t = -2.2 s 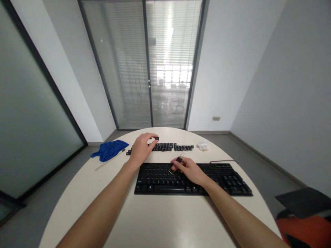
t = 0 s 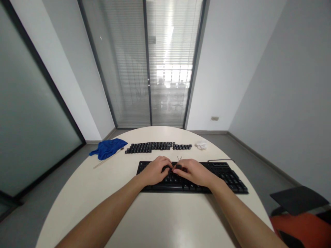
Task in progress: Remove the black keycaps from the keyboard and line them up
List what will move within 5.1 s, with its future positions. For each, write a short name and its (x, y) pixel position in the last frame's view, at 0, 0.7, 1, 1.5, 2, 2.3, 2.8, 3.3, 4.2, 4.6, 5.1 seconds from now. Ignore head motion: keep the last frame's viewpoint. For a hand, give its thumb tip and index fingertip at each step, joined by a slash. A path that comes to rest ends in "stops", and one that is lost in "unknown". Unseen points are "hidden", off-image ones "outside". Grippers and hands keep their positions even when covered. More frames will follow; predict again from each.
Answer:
wire keycap puller with black handle: (178, 166) (183, 157) stops
black keycap: hidden hidden (173, 165) (173, 165) (172, 167) (173, 165) (159, 135) (154, 150) stops
left hand: (168, 169)/(173, 170) (171, 170)/(173, 165) (172, 169)/(174, 162) (171, 166)/(174, 164) (172, 168)/(175, 167) (173, 165)/(175, 164) (158, 137)/(159, 133) (155, 152)/(156, 150) stops
right hand: (175, 170)/(179, 174) (178, 159)/(177, 166) (175, 159)/(172, 162) (176, 158)/(173, 159) (175, 160)/(172, 160) (176, 159)/(174, 159) (176, 159)/(177, 165) stops

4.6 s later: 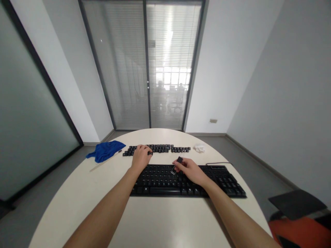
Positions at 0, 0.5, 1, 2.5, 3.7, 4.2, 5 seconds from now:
left hand: (150, 154)/(152, 153) (151, 154)/(152, 152) (169, 165)/(170, 161) (174, 177)/(178, 172) (175, 174)/(177, 171) (174, 173)/(175, 169) (172, 172)/(173, 169)
right hand: (175, 162)/(176, 168) (175, 162)/(174, 166) (180, 165)/(178, 162) (179, 169)/(181, 177) (177, 165)/(179, 172) (179, 162)/(176, 168) (177, 164)/(175, 169)

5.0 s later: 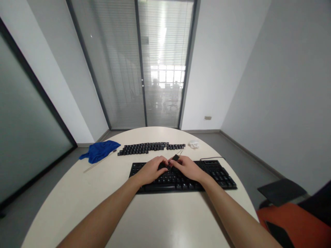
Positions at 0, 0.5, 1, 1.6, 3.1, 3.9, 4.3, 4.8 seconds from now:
wire keycap puller with black handle: (175, 158) (175, 157) (175, 156) (175, 155) (174, 157) (180, 161) (179, 165) (179, 161)
black keycap: (169, 167) (168, 166) (168, 166) (163, 148) (150, 151) stops
left hand: (167, 169)/(168, 166) (168, 169)/(170, 166) (168, 168)/(172, 167) (163, 150)/(163, 150) (151, 152)/(151, 151) (171, 176)/(174, 162) (170, 176)/(173, 168) (170, 176)/(173, 168)
right hand: (171, 161)/(169, 166) (170, 160)/(167, 161) (170, 159)/(168, 162) (170, 158)/(169, 159) (170, 159)/(169, 161) (175, 165)/(176, 166) (175, 172)/(178, 173) (176, 166)/(179, 173)

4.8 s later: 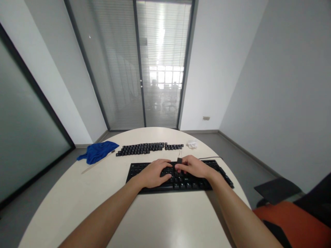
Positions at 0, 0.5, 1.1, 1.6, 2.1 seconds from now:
wire keycap puller with black handle: (179, 161) (176, 157) (177, 155) (177, 155) (180, 154)
black keycap: hidden (171, 168) (171, 166) (172, 167) (164, 141)
left hand: (170, 176)/(173, 168) (171, 171)/(171, 166) (170, 169)/(172, 163) (172, 169)/(176, 168) (163, 144)/(164, 140)
right hand: (176, 166)/(179, 173) (172, 160)/(171, 164) (172, 158)/(170, 162) (173, 157)/(172, 159) (174, 156)/(176, 158)

